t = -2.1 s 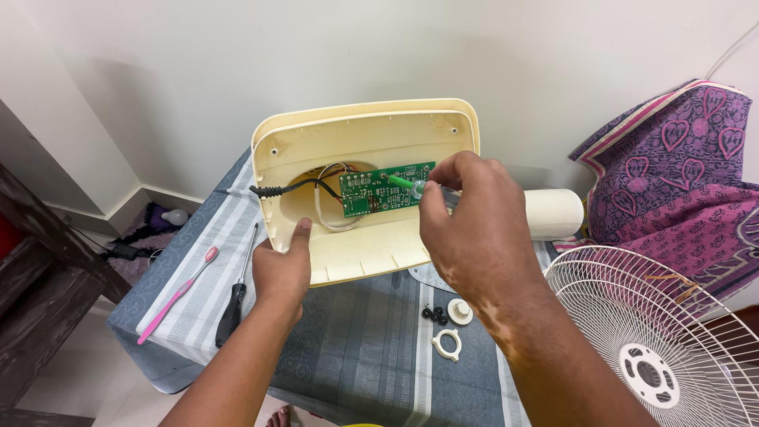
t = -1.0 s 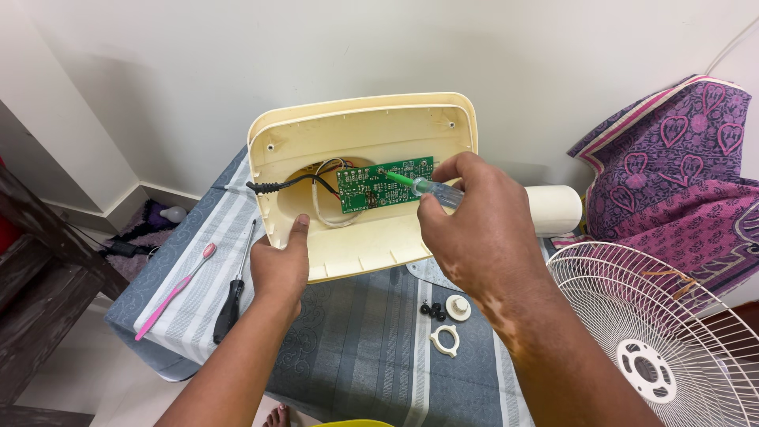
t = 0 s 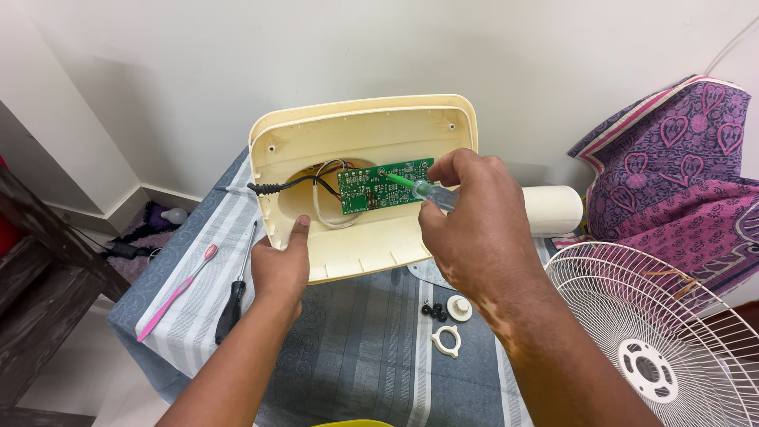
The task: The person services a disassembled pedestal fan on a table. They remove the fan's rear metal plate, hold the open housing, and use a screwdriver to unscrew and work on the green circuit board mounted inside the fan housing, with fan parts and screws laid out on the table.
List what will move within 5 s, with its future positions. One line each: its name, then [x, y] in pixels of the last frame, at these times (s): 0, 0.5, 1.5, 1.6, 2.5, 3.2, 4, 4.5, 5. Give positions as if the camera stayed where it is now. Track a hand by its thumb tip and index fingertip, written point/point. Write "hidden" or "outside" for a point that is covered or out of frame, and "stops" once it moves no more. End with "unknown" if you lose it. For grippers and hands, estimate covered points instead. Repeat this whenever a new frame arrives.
green screwdriver with clear handle: [421, 190] [436, 186] [443, 174] [453, 180] [454, 179] [460, 180] [444, 173] [457, 181] [455, 181]
right hand: [426, 204]/[435, 175] [442, 198]/[454, 183] [454, 177]/[476, 182] [465, 162]/[472, 181] [459, 172]/[472, 179] [463, 186]/[465, 183] [454, 174]/[470, 189] [456, 188]/[459, 184] [457, 190]/[459, 187]

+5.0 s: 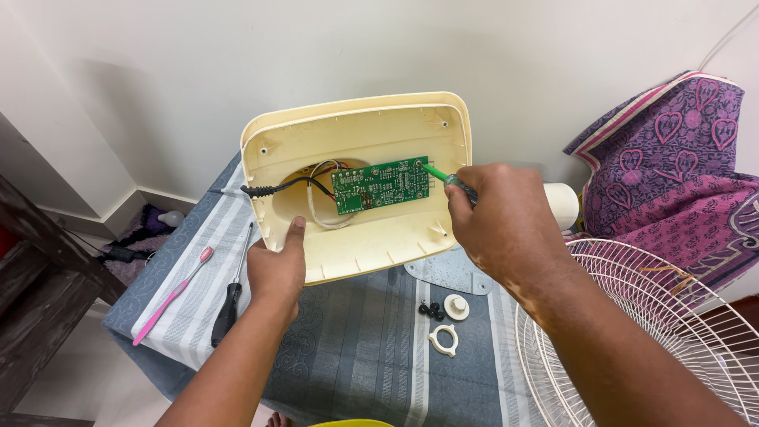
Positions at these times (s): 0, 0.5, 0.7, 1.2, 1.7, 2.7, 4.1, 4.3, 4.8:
green screwdriver with clear handle: [449, 180] [450, 182] [449, 184] [444, 181] [445, 180] [448, 185] [447, 178] [450, 175] [454, 165]
right hand: [451, 189]/[453, 186] [450, 192]/[453, 199] [448, 193]/[456, 206] [450, 200]/[467, 209] [458, 205]/[471, 201] [454, 192]/[443, 192] [456, 195]/[459, 173] [446, 185]/[462, 157] [462, 166]/[482, 155]

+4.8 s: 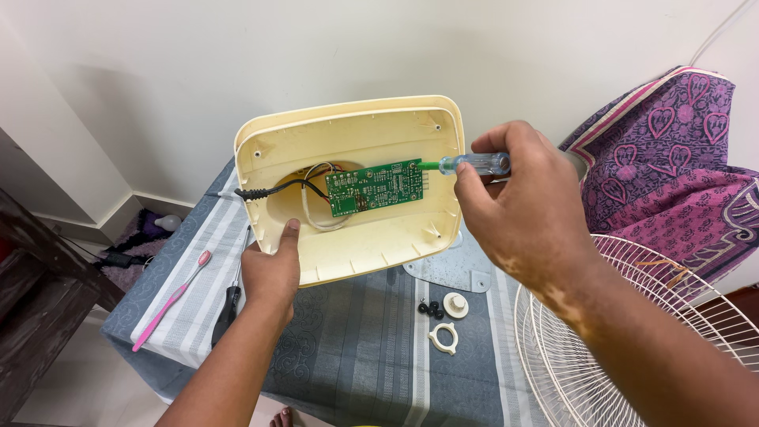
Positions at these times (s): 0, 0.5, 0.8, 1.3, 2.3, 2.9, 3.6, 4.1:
right hand: [460, 166]/[479, 154] [456, 175]/[489, 160] [460, 178]/[477, 155] [468, 176]/[485, 155] [489, 184]/[482, 160] [479, 165]/[491, 140] [483, 174]/[495, 139] [468, 174]/[486, 154]

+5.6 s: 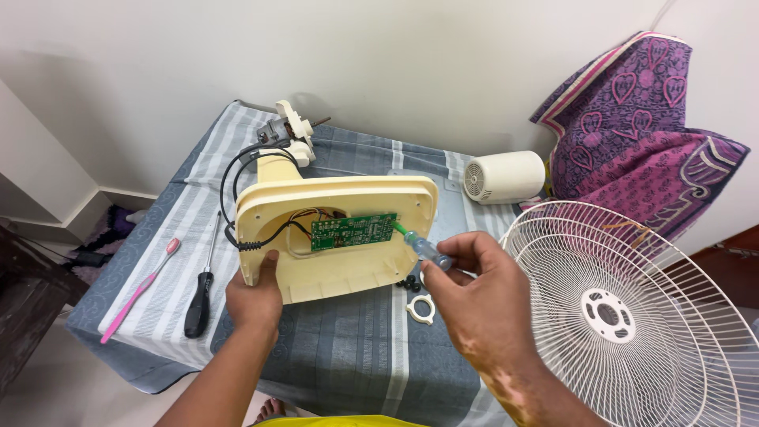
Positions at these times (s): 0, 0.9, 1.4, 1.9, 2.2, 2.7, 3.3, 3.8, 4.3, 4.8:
cream fan base housing with circuit board: [336, 235] [326, 250] stops
green screwdriver with clear handle: [414, 241] [398, 294] [400, 293] [396, 299] [394, 298] [390, 300] [396, 297] stops
left hand: [274, 252]/[270, 259] [284, 290]/[228, 310] [406, 284]/[391, 300] [397, 284]/[392, 302] [399, 285]/[391, 305] [394, 283]/[394, 304] [408, 292]/[389, 301] [404, 298]/[381, 294] [406, 291]/[389, 294] [402, 291]/[386, 293]
right hand: [422, 264]/[438, 253] [398, 328]/[410, 321] [400, 324]/[407, 323] [409, 324]/[385, 340] [392, 331]/[391, 345] [395, 332]/[386, 343] [387, 336]/[406, 339] [402, 335]/[395, 352] [393, 342]/[402, 345] [400, 332]/[411, 339]

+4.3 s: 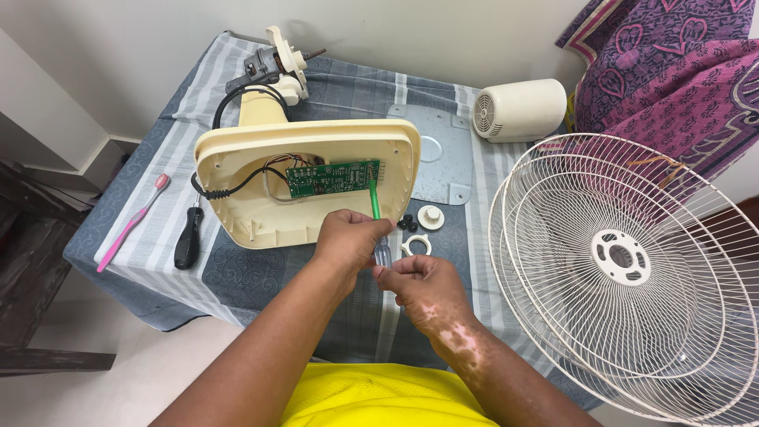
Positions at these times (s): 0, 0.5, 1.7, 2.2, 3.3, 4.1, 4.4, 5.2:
green screwdriver with clear handle: [379, 231] [381, 231] [381, 228] [380, 234] [384, 230] [383, 231] [382, 233] [377, 258]
left hand: [391, 224]/[374, 227] [386, 223]/[371, 225] [390, 213]/[374, 225] [377, 219]/[372, 220] [392, 214]/[381, 221] [391, 220]/[380, 222] [391, 225]/[377, 225] [373, 220]/[372, 223]
right hand: [373, 273]/[385, 277] [381, 263]/[396, 273] [371, 265]/[393, 265] [387, 258]/[376, 279] [367, 264]/[389, 267] [367, 270]/[388, 275] [364, 275]/[385, 280] [364, 312]/[374, 312]

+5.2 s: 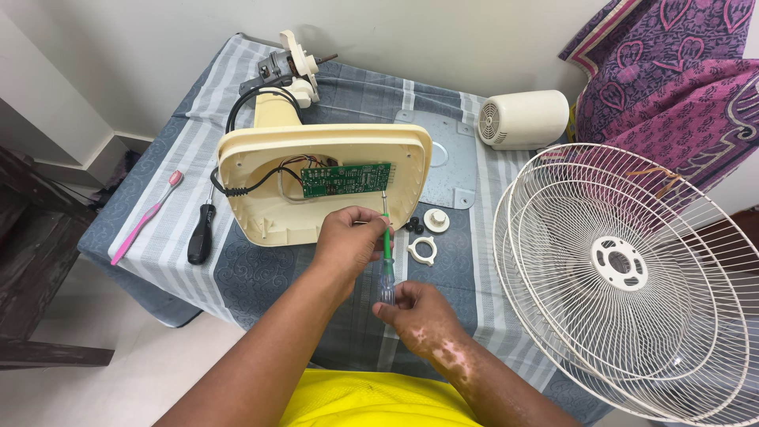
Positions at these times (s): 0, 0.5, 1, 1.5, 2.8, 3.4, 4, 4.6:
green screwdriver with clear handle: [388, 257] [391, 277] [411, 295] [427, 309] [467, 320] [419, 278] [395, 241] [394, 236]
small metal screw: [384, 193] [392, 222] hidden hidden [456, 270] stops
left hand: [386, 221]/[385, 224] [392, 225]/[390, 226] [407, 240]/[408, 238] [419, 252]/[422, 251] [443, 271]/[441, 274] [417, 237]/[414, 245] [392, 210]/[389, 216] [389, 204]/[388, 211]
right hand: [375, 309]/[384, 310] [383, 332]/[392, 324] [403, 345]/[417, 331] [421, 356]/[433, 346] [454, 361]/[465, 360] [416, 321]/[426, 313] [396, 281]/[403, 290] [392, 273]/[401, 278]

